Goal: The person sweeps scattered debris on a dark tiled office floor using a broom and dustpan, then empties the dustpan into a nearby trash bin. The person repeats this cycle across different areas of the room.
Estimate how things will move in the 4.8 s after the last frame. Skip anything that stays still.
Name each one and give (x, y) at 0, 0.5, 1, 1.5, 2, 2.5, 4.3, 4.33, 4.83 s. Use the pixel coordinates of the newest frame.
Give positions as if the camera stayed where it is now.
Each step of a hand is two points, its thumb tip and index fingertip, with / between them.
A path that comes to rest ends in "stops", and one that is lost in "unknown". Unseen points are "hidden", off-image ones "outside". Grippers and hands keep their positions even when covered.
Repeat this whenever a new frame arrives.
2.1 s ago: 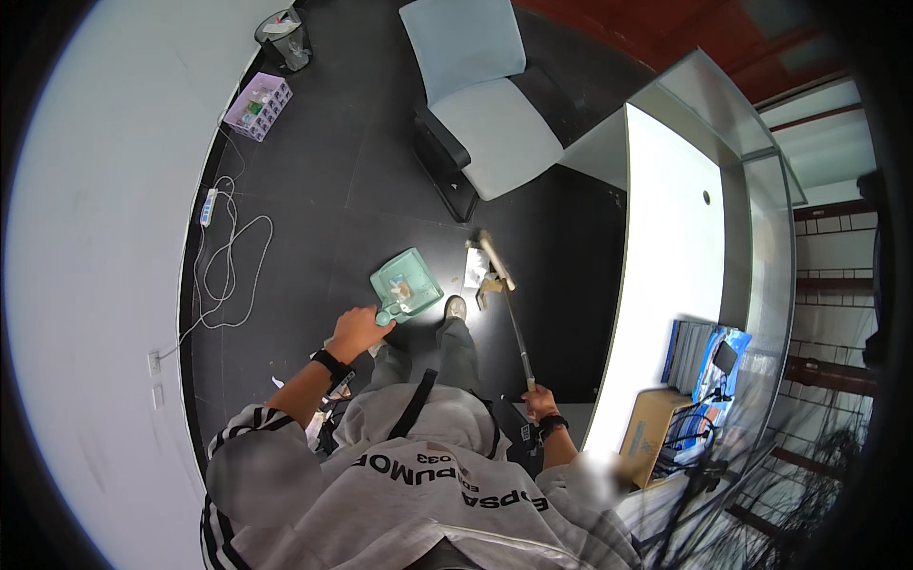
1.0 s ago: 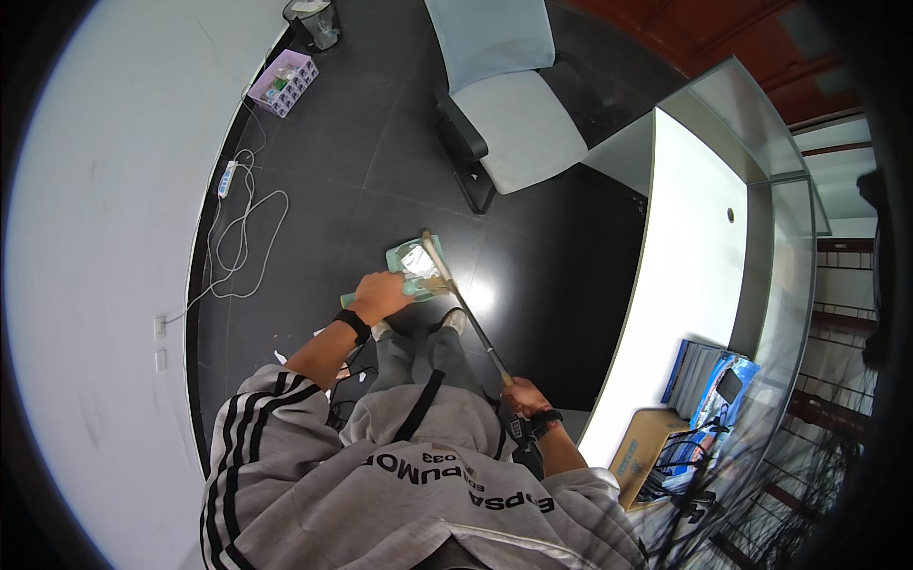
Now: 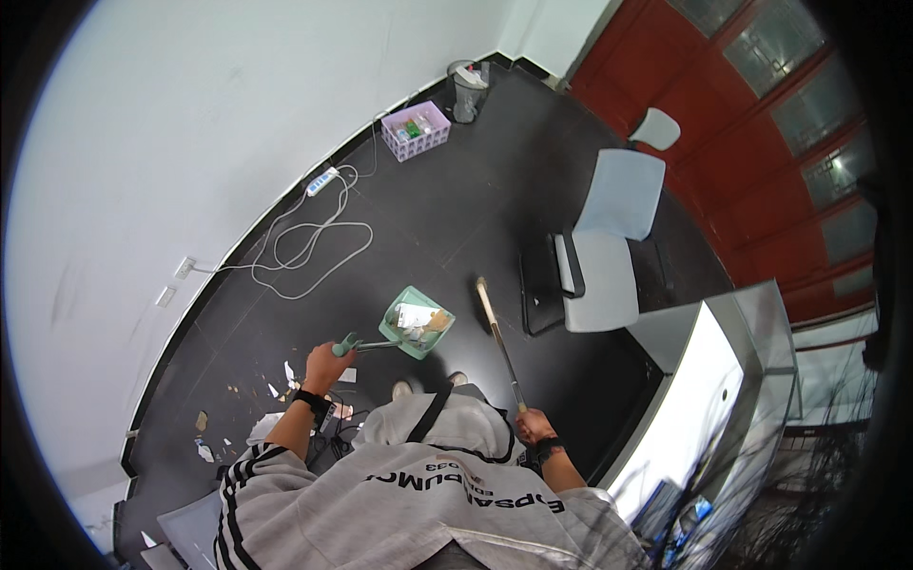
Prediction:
green long-handled dustpan: (415, 322) (415, 171) (460, 41) (481, 12) (491, 17) (499, 10) (491, 104) (491, 104) (481, 99)
beige broom: (495, 326) (481, 221) (506, 176) (520, 147) (523, 137) (530, 142) (557, 170) (559, 171) (509, 156)
white paper scrap: (414, 316) (394, 208) (426, 85) (460, 57) (468, 77) stops
left hand: (354, 350)/(339, 356) (349, 182)/(334, 189) (426, 40)/(413, 37) (460, 22)/(458, 18) (467, 28)/(470, 25) (477, 20)/(478, 18) (470, 99)/(458, 99) (471, 99)/(459, 98) (458, 96)/(447, 95)
right hand: (516, 418)/(520, 418) (501, 312)/(505, 311) (509, 244)/(512, 244) (500, 191)/(502, 193) (503, 178)/(506, 181) (507, 180)/(509, 181) (528, 196)/(529, 196) (529, 194)/(530, 195) (487, 196)/(487, 201)

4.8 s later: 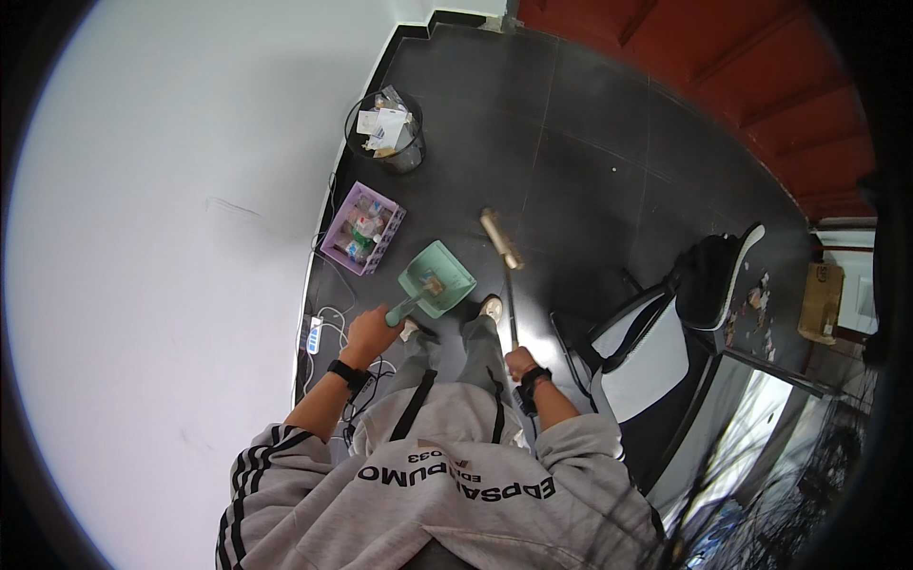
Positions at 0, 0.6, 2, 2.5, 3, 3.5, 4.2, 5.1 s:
green long-handled dustpan: (435, 281) (393, 293) (402, 315) (406, 279) (405, 306) (393, 315) (383, 296) (387, 327)
beige broom: (506, 261) (483, 207) (503, 199) (535, 140) (484, 226) (465, 182) (461, 137) (428, 194)
left hand: (402, 322)/(386, 321) (377, 342)/(364, 343) (413, 364)/(401, 373) (417, 356)/(404, 367) (417, 353)/(404, 363) (415, 356)/(402, 364) (410, 353)/(397, 365) (414, 360)/(402, 369)
right hand: (504, 368)/(505, 368) (518, 294)/(516, 296) (584, 283)/(585, 281) (565, 222)/(566, 218) (554, 311)/(559, 309) (544, 247)/(545, 248) (529, 181)/(532, 175) (529, 242)/(530, 241)

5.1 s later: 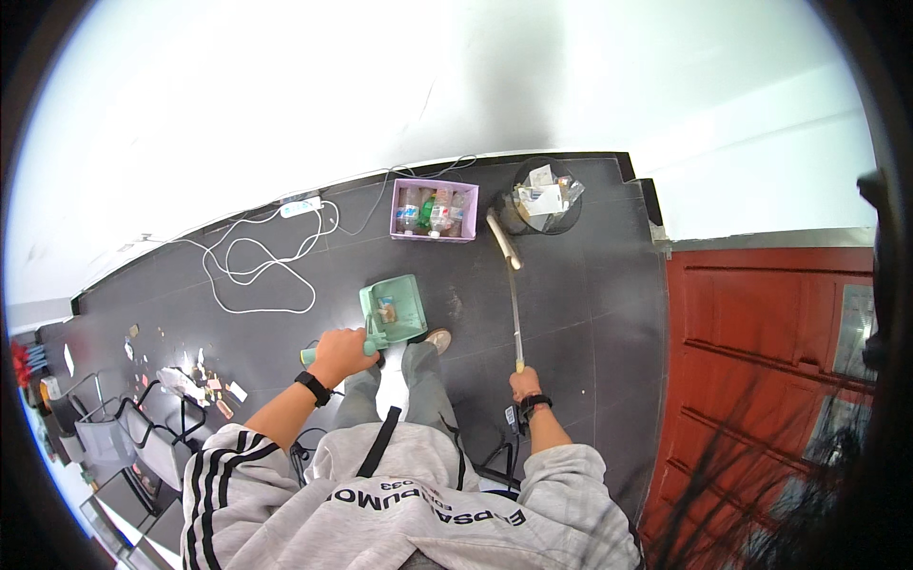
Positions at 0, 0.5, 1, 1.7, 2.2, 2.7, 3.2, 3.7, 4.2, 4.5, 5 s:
green long-handled dustpan: (391, 311) (401, 304) (402, 319) (392, 326) (417, 315) (432, 333) (425, 307) (412, 300) (407, 315) stops
beige broom: (511, 271) (504, 254) (487, 307) (509, 286) (509, 266) (486, 346) (480, 359) (431, 327) (485, 351) (429, 319) (477, 343)
left hand: (376, 355)/(358, 345) (379, 350)/(360, 343) (368, 360)/(350, 353) (377, 366)/(358, 358) (397, 347)/(377, 341) (407, 352)/(390, 338) (409, 325)/(404, 310) (405, 316)/(400, 299) (380, 321)/(368, 306) (389, 326)/(376, 309) (375, 327)/(362, 312)
right hand: (515, 379)/(515, 378) (507, 355)/(514, 353) (479, 417)/(486, 415) (495, 378)/(499, 377) (504, 364)/(507, 363) (467, 452)/(473, 450) (415, 435)/(416, 432) (380, 445)/(380, 446) (427, 417)/(421, 418) (390, 410)/(390, 411) (441, 445)/(437, 445)

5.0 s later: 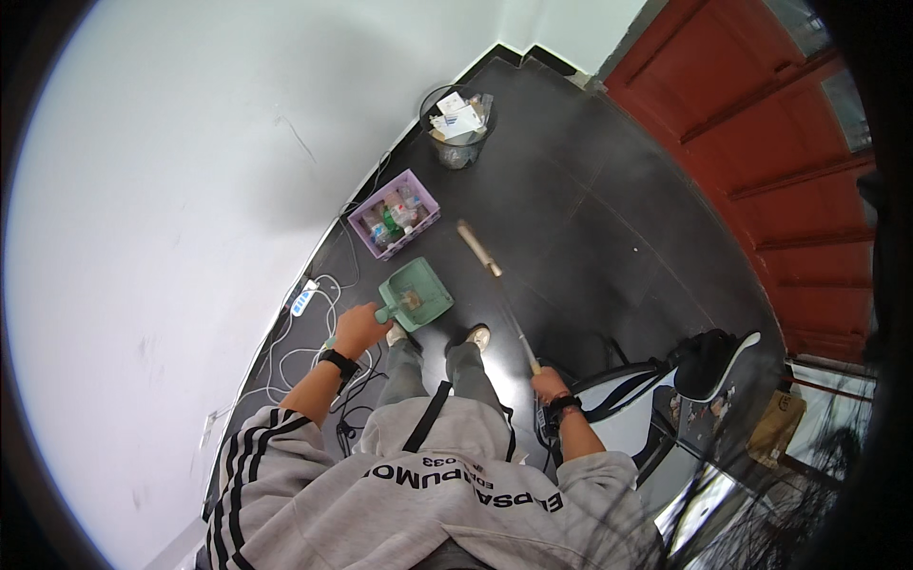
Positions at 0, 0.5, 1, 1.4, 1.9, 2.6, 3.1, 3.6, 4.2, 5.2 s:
green long-handled dustpan: (414, 295) (406, 319) (370, 331) (347, 330) (344, 325) (447, 266) (552, 177) (546, 122) (559, 141) (533, 148)
beige broom: (494, 275) (515, 294) (395, 322) (427, 294) (397, 326) (530, 304) (544, 282) (546, 285) (542, 291) (545, 313)
left hand: (390, 322)/(375, 320) (369, 350)/(354, 348) (370, 358)/(358, 352) (348, 357)/(337, 354) (347, 353)/(336, 348) (362, 292)/(344, 292) (472, 196)/(442, 183) (494, 155)/(490, 136) (491, 197)/(497, 183) (503, 128)/(492, 107)
right hand: (535, 380)/(532, 383) (525, 389)/(522, 393) (461, 420)/(463, 420) (479, 381)/(485, 378) (482, 419)/(485, 418) (532, 400)/(532, 401) (539, 379)/(540, 379) (523, 368)/(518, 370) (514, 368)/(511, 367) (510, 385)/(508, 391)

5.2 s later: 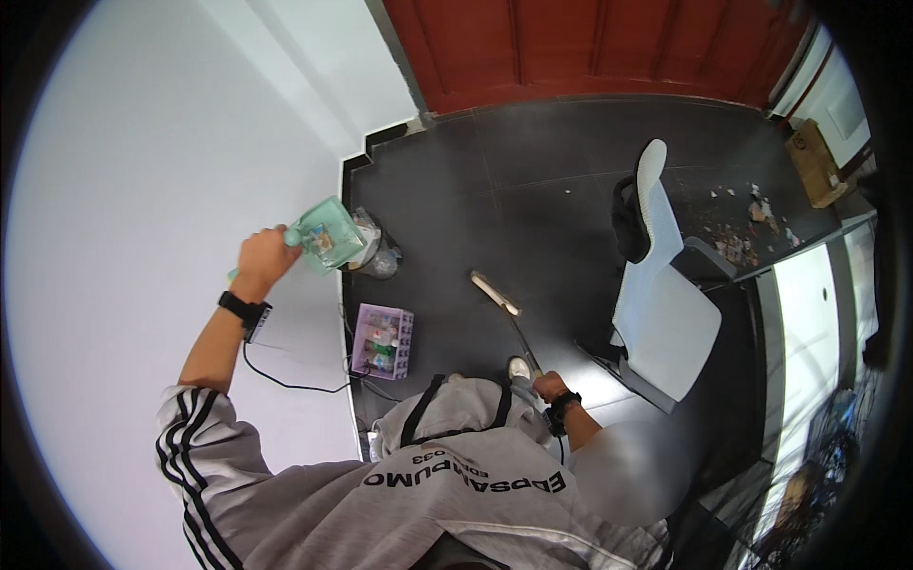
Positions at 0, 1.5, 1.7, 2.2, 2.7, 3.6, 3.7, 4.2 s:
green long-handled dustpan: (325, 235) (521, 109) (527, 101) (562, 104) (596, 119) (592, 118) (586, 113) (559, 90)
beige broom: (506, 311) (587, 189) (596, 171) (651, 178) (713, 231) (660, 208) (650, 201) (631, 167)
left hand: (296, 245)/(282, 241) (494, 96)/(486, 96) (508, 94)/(502, 94) (532, 90)/(524, 87) (542, 84)/(532, 78) (538, 80)/(529, 77) stops
right hand: (532, 385)/(537, 391) (548, 244)/(547, 248) (555, 217)/(553, 220) (609, 194)/(607, 194) (674, 227)/(672, 227) (595, 199)/(595, 212) (585, 199)/(586, 211) (589, 200)/(585, 202)

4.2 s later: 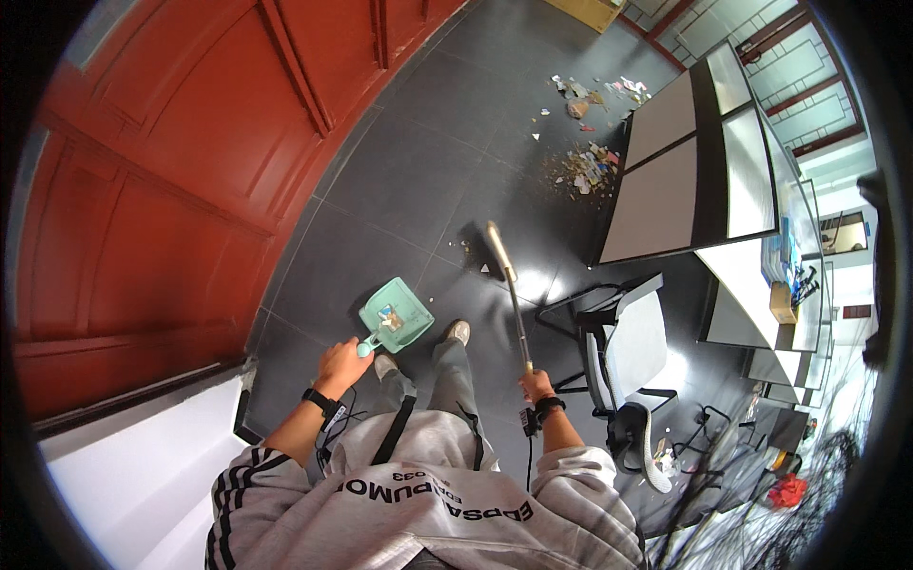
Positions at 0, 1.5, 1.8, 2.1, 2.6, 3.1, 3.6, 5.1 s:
green long-handled dustpan: (394, 316) (410, 292) (394, 294) (391, 300) (380, 317) (354, 331) (342, 328) (418, 143)
beige broom: (509, 279) (491, 246) (452, 278) (443, 301) (507, 294) (396, 327) (460, 276) (487, 164)
left hand: (371, 353)/(356, 351) (389, 332)/(374, 333) (387, 324)/(374, 326) (388, 324)/(376, 321) (353, 348)/(339, 343) (346, 355)/(337, 350) (328, 347)/(316, 343) (365, 182)/(347, 190)
right hand: (521, 374)/(520, 378) (521, 338)/(524, 341) (502, 363)/(506, 359) (529, 385)/(530, 388) (524, 379)/(527, 382) (470, 411)/(474, 410) (497, 363)/(497, 367) (562, 237)/(565, 237)

